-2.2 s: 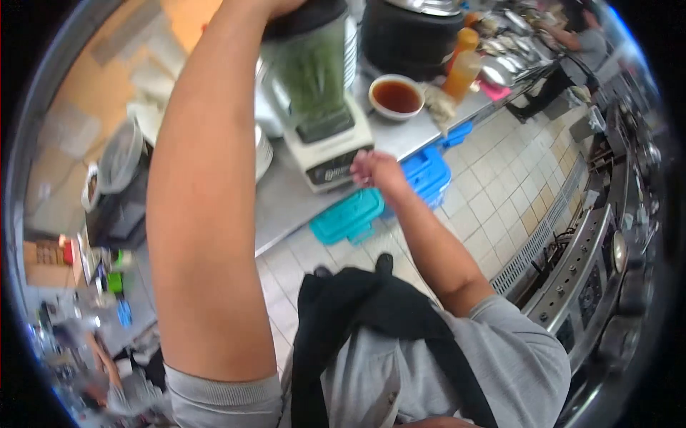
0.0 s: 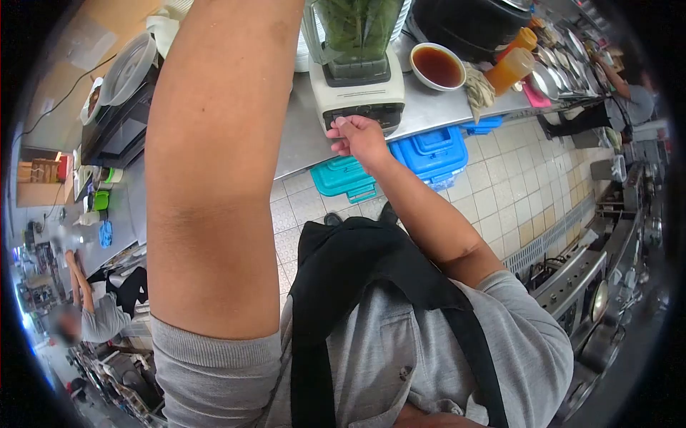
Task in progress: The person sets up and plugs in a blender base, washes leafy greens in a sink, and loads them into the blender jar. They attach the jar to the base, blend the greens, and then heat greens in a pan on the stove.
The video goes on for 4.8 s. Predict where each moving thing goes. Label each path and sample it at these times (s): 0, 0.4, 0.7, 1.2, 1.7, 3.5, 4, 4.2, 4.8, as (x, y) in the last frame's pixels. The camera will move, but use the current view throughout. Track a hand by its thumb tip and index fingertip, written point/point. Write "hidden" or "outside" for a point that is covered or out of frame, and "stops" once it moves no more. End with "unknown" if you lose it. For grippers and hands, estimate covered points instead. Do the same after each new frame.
clear blender jar with black lid: (352, 30) (352, 30) (352, 30) outside outside (362, 19) (362, 19) (362, 19) (352, 14)

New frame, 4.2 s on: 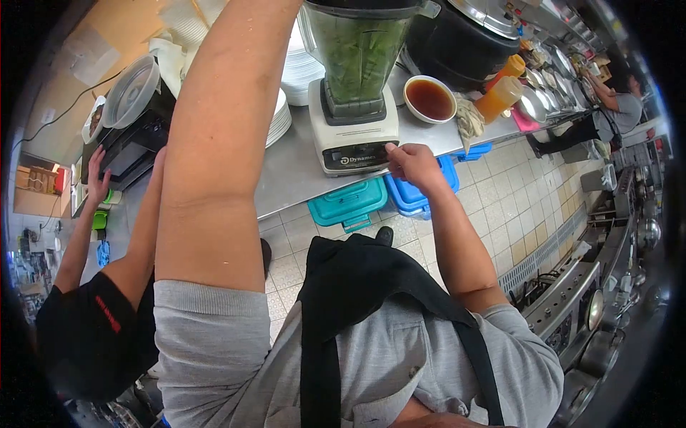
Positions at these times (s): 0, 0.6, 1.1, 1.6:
clear blender jar with black lid: (357, 53) (349, 49) (318, 45) (286, 61)

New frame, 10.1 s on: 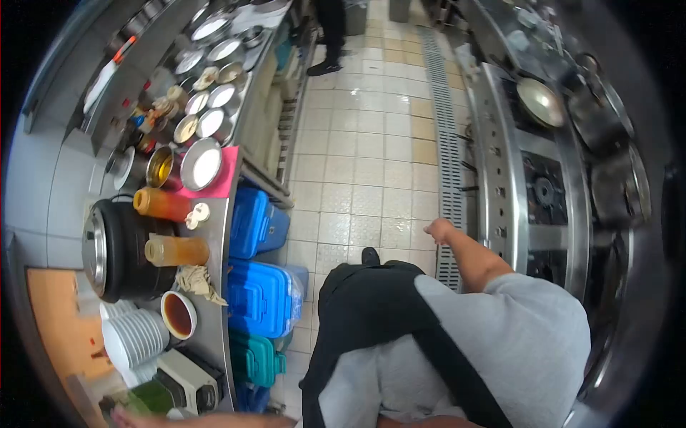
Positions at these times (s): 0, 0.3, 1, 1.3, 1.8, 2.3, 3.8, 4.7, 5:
metal bowl of leafy greens: hidden hidden (514, 52) (514, 52) (514, 52) (516, 50) (532, 49) (552, 169) (555, 196)
steel frying pan with black handle: (540, 102) (540, 102) (540, 102) (540, 102) (540, 102) (542, 103) (521, 77) (543, 162) (554, 206)
left hand: (118, 410)/(110, 410) (239, 241)/(236, 237) (393, 46)/(392, 45) (413, 53)/(411, 54) (468, 21)/(469, 23) (511, 37)/(508, 38) (519, 37)/(517, 37) (553, 144)/(552, 147) (556, 172)/(556, 173)
right hand: (422, 234)/(433, 241) (403, 196)/(407, 203) (467, 146)/(465, 152) (479, 102)/(476, 108) (492, 81)/(484, 83) (518, 73)/(509, 72) (479, 41)/(475, 42) (504, 109)/(499, 110) (516, 163)/(511, 165)

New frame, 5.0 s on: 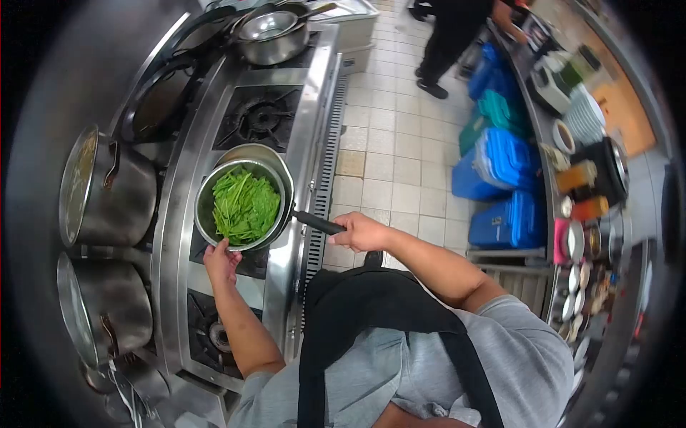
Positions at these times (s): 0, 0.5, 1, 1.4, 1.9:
metal bowl of leafy greens: (241, 204) (245, 119) (252, 100) (252, 100) hidden
steel frying pan with black handle: (252, 188) (257, 107) (257, 98) (257, 98) hidden
left hand: (226, 237)/(224, 238) (230, 146)/(228, 151) (223, 135)/(204, 144) (290, 69)/(276, 75) (370, 41)/(364, 44)
right hand: (331, 241)/(337, 240) (318, 136)/(322, 141) (347, 93)/(343, 96) outside/(521, 0) outside

